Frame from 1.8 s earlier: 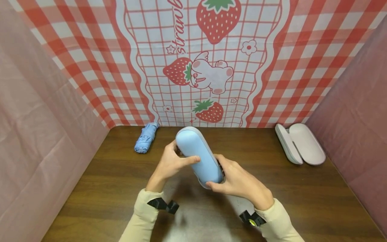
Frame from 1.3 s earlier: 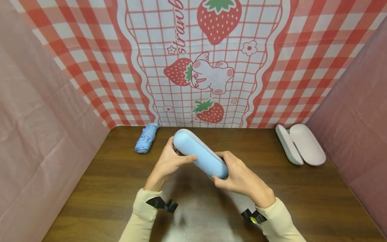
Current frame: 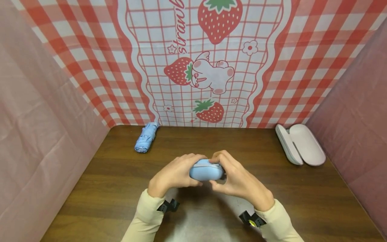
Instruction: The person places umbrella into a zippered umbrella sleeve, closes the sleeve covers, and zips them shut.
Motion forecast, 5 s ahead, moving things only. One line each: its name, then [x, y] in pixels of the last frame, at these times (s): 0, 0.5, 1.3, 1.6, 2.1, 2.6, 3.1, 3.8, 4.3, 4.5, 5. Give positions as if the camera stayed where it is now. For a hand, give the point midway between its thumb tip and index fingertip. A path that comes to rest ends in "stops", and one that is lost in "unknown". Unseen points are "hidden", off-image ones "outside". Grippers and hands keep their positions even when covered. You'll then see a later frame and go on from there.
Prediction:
light blue zippered umbrella case: [204, 171] [204, 169] [204, 176] [203, 176] [203, 177] [201, 178] [198, 179] [195, 179] [193, 178] stops
left hand: [209, 171] [207, 170] [208, 177] [208, 178] [208, 177] [207, 177] [208, 178] [205, 177] [202, 175] [201, 174] [203, 171]
right hand: [215, 172] [213, 165] [219, 163] [219, 165] [220, 164] [220, 165] [220, 166] [222, 166] [223, 166] [223, 168] [222, 163]

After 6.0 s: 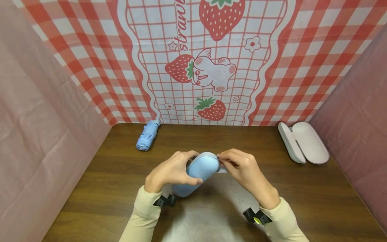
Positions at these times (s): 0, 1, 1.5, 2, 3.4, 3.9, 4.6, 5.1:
light blue zippered umbrella case: [196, 174] [195, 171] [198, 171] [199, 171] [197, 171] [197, 168] [203, 173] [204, 178]
left hand: [206, 168] [203, 165] [205, 165] [205, 164] [204, 165] [205, 164] [213, 168] [216, 171]
right hand: [223, 158] [226, 161] [222, 158] [222, 159] [224, 165] [223, 168] [221, 164] [225, 171]

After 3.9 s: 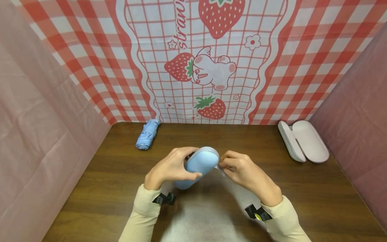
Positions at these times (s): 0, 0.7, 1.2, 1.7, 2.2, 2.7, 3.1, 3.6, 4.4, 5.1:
light blue zippered umbrella case: [197, 167] [203, 172] [204, 178] [205, 180] [204, 181] [203, 176] [203, 170] [202, 164] [199, 157] [196, 153]
left hand: [205, 163] [213, 167] [216, 170] [204, 171] [189, 163] [188, 162] [191, 154] [193, 146] [195, 139] [193, 136]
right hand: [223, 167] [221, 163] [225, 170] [227, 179] [227, 183] [222, 181] [218, 177] [214, 174] [209, 167] [206, 162]

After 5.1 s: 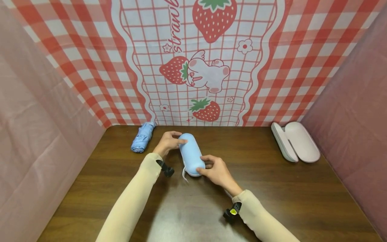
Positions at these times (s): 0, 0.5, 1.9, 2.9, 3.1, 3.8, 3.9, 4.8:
light blue zippered umbrella case: [192, 155] [189, 149] [187, 140] stops
left hand: [189, 137] [188, 132] [188, 131] [207, 144] [213, 148] [233, 157] [237, 158] [252, 161]
right hand: [202, 163] [198, 158] [194, 147] [219, 153] [227, 150] [263, 140] [270, 138] [307, 130]

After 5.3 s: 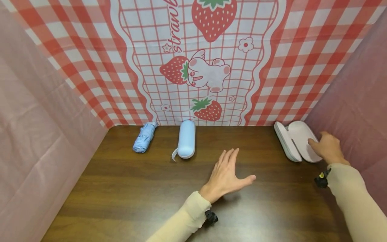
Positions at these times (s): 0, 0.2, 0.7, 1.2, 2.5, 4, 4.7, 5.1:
open umbrella case with white lining: [298, 141] [298, 141] [298, 143] [294, 150] [270, 164] [247, 169] [239, 173] [239, 176]
left hand: [250, 161] [247, 160] [243, 158] [240, 158] [243, 159] [231, 162] [224, 165] [223, 168]
right hand: [318, 136] [319, 138] [319, 143] [314, 149] [288, 161] [265, 170] [255, 166] [253, 159]

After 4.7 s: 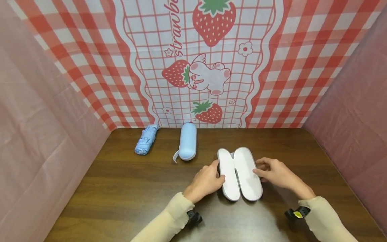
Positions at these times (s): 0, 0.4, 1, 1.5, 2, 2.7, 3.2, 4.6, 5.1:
open umbrella case with white lining: [239, 174] [240, 177] [234, 182] [226, 185] [217, 188] [209, 190] stops
left hand: [225, 166] [224, 169] [218, 165] [210, 165] [203, 168] [196, 168] [197, 168] [170, 143] [153, 138]
right hand: [256, 167] [253, 161] [249, 166] [243, 169] [236, 171] [228, 172] stops

